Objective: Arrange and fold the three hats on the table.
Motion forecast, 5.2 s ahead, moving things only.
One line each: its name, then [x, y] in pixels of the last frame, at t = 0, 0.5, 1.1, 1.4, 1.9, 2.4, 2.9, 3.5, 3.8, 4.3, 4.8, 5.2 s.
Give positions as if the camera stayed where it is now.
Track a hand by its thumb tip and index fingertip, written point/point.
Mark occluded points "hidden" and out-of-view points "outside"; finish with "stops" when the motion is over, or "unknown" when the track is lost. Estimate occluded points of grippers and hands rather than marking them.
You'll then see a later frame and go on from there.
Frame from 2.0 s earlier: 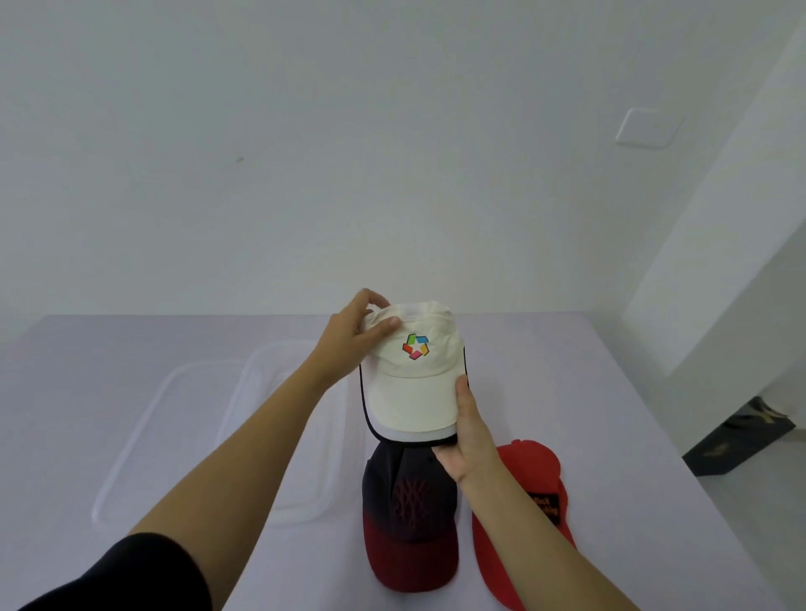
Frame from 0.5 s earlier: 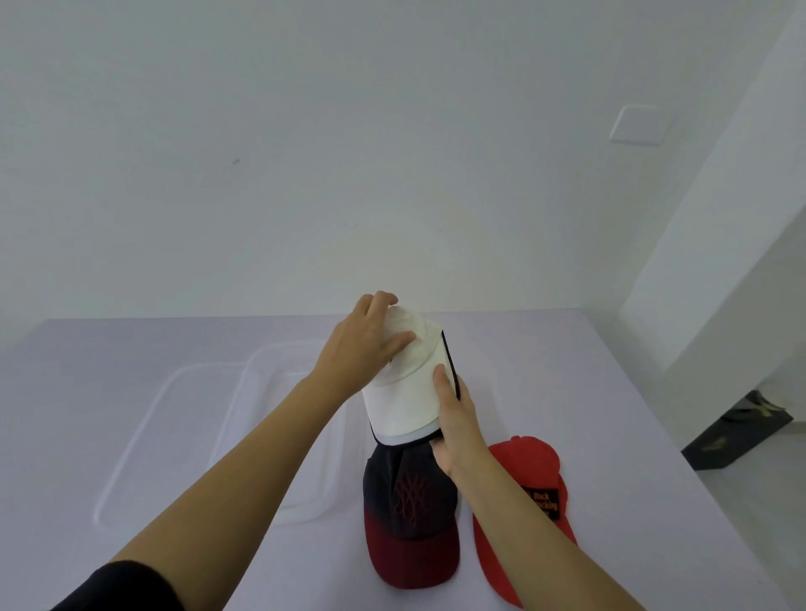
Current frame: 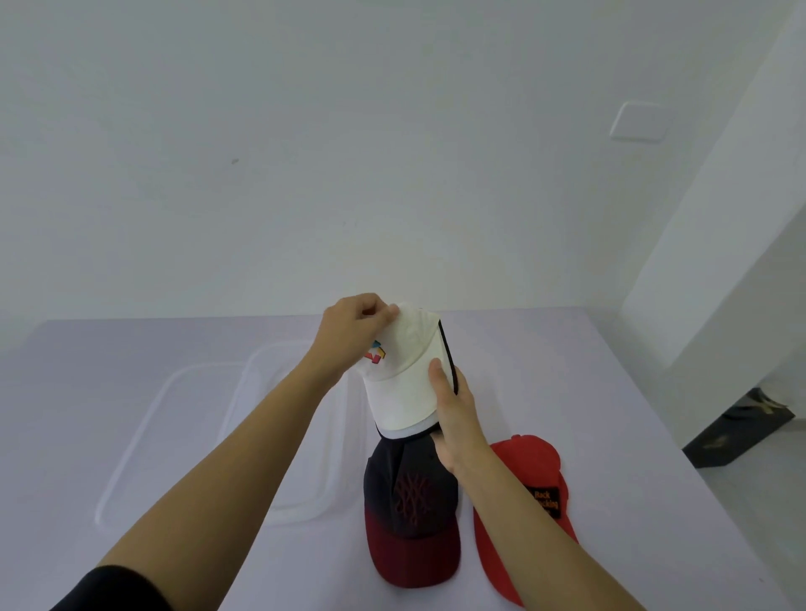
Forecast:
white cap with colorful star logo: [405, 372] [400, 384] [390, 388] [388, 389] [394, 375] [397, 380] [408, 377] [403, 381] [396, 382] [400, 372] [407, 357] [410, 348]
left hand: [391, 306]/[388, 323] [405, 338]/[383, 353] [401, 339]/[377, 356] [408, 310]/[391, 340] [396, 309]/[388, 334] [409, 322]/[399, 331] [417, 326]/[409, 325] [414, 324]/[395, 337] [408, 286]/[416, 284] [348, 287]/[379, 303] [385, 356]/[400, 364] [380, 342]/[384, 361]
right hand: [429, 359]/[425, 356] [426, 369]/[425, 365] [417, 370]/[416, 368] [409, 380]/[411, 376] [426, 371]/[417, 376] [424, 372]/[423, 376] [432, 367]/[435, 372] [427, 370]/[428, 373] [427, 378]/[421, 380] [437, 373]/[421, 372] [438, 363]/[413, 364] [446, 352]/[425, 356]

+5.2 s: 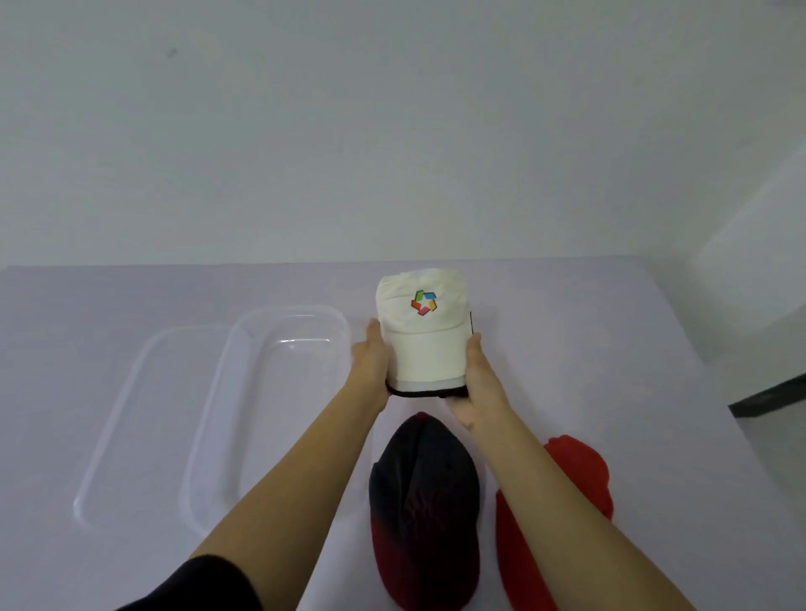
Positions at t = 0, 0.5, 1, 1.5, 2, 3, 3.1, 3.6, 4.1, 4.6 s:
white cap with colorful star logo: [426, 331] [417, 359] stops
red cap with black patch: [573, 491] [573, 491] [573, 491] [573, 491] [573, 491] [561, 563] [560, 552] [561, 553] [572, 553] [570, 547]
left hand: [387, 320]/[392, 340] [414, 362]/[381, 366] [399, 320]/[391, 303] [401, 320]/[391, 316] [471, 416]/[473, 416] [533, 475]/[522, 474] [528, 462]/[526, 470] [509, 465]/[510, 468] [489, 484]/[483, 466] [520, 493]/[515, 494]
right hand: [471, 335]/[443, 335] [453, 374]/[455, 377] [444, 321]/[441, 303] [424, 326]/[438, 317] [587, 405]/[579, 400] [588, 493]/[583, 502] [591, 485]/[575, 495] [594, 467]/[580, 487] [650, 465]/[632, 463] [599, 468]/[584, 484]

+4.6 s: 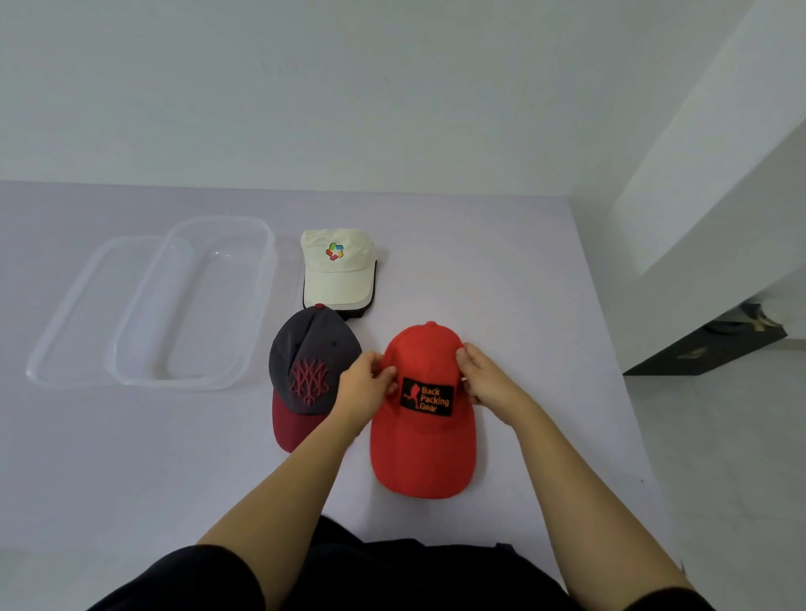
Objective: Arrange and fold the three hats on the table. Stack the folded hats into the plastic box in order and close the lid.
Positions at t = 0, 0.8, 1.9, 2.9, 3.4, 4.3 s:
dark gray cap with maroon brim: [312, 374] [312, 374] [312, 374] [315, 381] [281, 377] [213, 340]
left hand: [390, 367]/[388, 370] [419, 352]/[421, 351] [375, 363]/[381, 363] [292, 346]/[287, 339] [253, 307]/[263, 330] [198, 253]/[221, 275]
right hand: [459, 350]/[448, 364] [437, 359]/[435, 354] [467, 363]/[467, 375] [302, 360]/[348, 327] [281, 330]/[293, 314] [208, 308]/[239, 298]

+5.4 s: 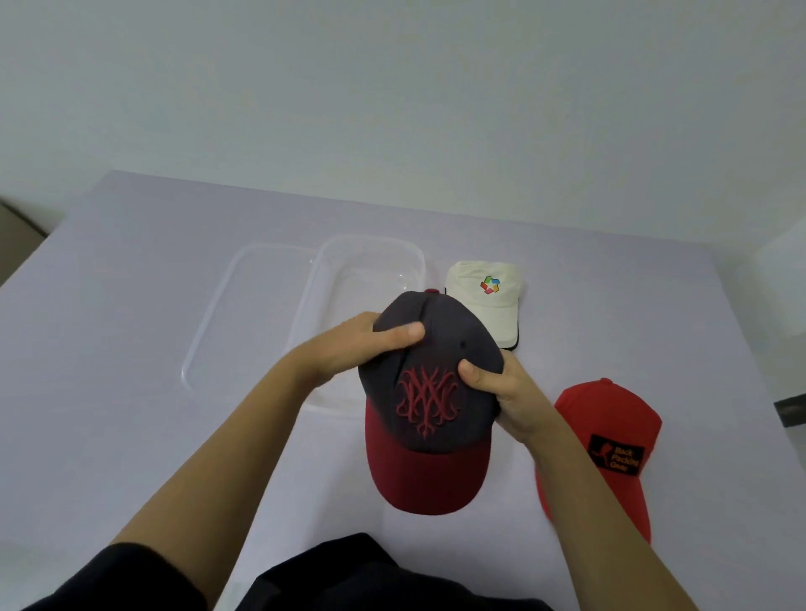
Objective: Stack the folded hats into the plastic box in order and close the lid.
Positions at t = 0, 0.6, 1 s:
dark gray cap with maroon brim: [429, 398] [341, 304] [361, 344]
left hand: [419, 333]/[429, 341] [353, 293]/[356, 287] [358, 329]/[368, 321]
right hand: [451, 367]/[433, 342] [399, 358]/[419, 344] [408, 369]/[425, 346]

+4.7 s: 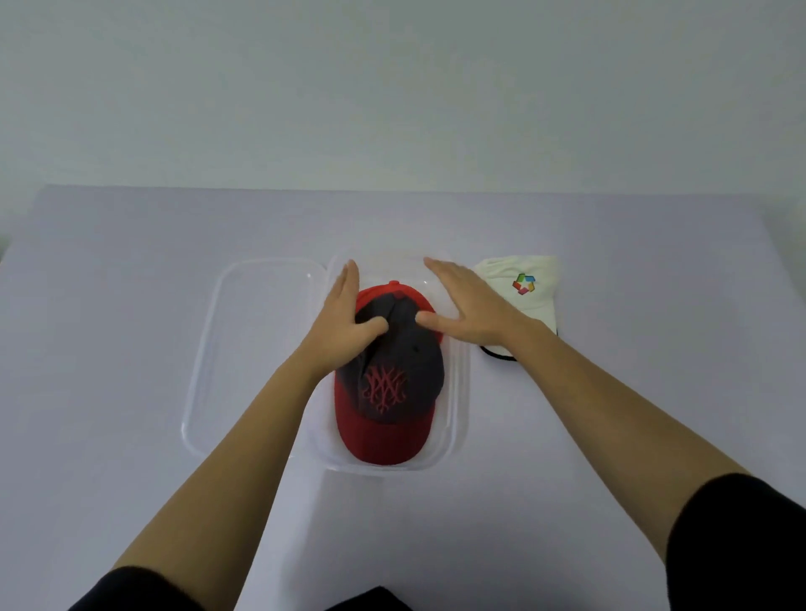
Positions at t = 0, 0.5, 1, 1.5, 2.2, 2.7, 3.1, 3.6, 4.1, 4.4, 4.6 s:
white cap with colorful star logo: [523, 297] [523, 297] [557, 308] [478, 184] [401, 249] [400, 269] [406, 268] [391, 277] [390, 269] stops
red cap with black patch: [393, 291] [393, 291] [393, 291] [393, 291] [365, 311] [377, 312] [389, 299] [389, 299] [386, 299] [382, 294] [376, 292]
left hand: [385, 321]/[351, 262] [519, 285]/[496, 233] [557, 280]/[540, 269] [472, 176]/[453, 170] [394, 249]/[387, 251] [411, 278]/[394, 262] [383, 277]/[385, 279] [373, 260]/[366, 261] [363, 298]/[362, 296] [362, 286]/[361, 275] [363, 313]/[351, 296]
right hand: [414, 315]/[425, 262] [542, 305]/[567, 260] [565, 275]/[587, 273] [491, 222]/[535, 175] [380, 395]/[386, 292] [388, 387]/[405, 291] [424, 291]/[428, 256] [418, 262]/[431, 269] [407, 298]/[422, 305] [403, 289]/[409, 283] [408, 291]/[411, 278]

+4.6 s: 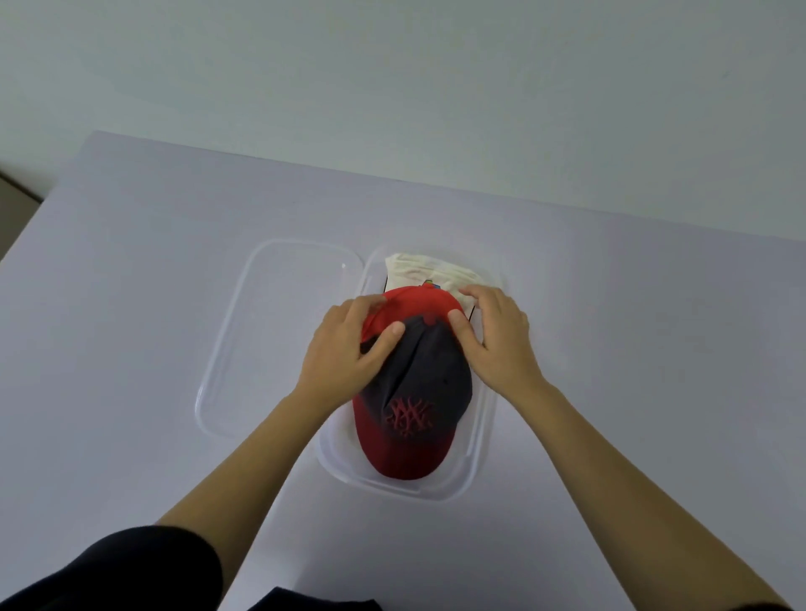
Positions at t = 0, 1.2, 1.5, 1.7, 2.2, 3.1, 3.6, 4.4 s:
white cap with colorful star logo: [431, 273] [431, 273] [431, 273] [431, 273] [431, 273] [431, 273] [431, 273] [471, 173]
dark gray cap with maroon brim: [412, 397] [412, 397] [412, 397] [412, 397] [412, 397] [412, 397] [412, 397] [452, 279]
red cap with black patch: [417, 304] [412, 317] [412, 317] [412, 317] [412, 317] [412, 317] [412, 317] [465, 191]
clear plastic box: [411, 375] [411, 375] [411, 375] [411, 375] [411, 375] [411, 375] [411, 375] [454, 272]
clear plastic lid: [277, 338] [284, 331] [236, 299] [311, 310] [415, 374] [416, 373] [416, 368] [457, 258]
left hand: [399, 325]/[387, 301] [241, 332]/[193, 329] [187, 308]/[144, 265] [224, 351]/[207, 297] [364, 358]/[335, 323] [370, 351]/[356, 310] [361, 362]/[333, 321] [399, 258]/[386, 269]
right hand: [451, 307]/[454, 290] [425, 384]/[485, 342] [435, 359]/[486, 320] [430, 327]/[476, 285] [479, 379]/[508, 356] [471, 376]/[505, 354] [460, 390]/[512, 370] [492, 295]/[499, 293]

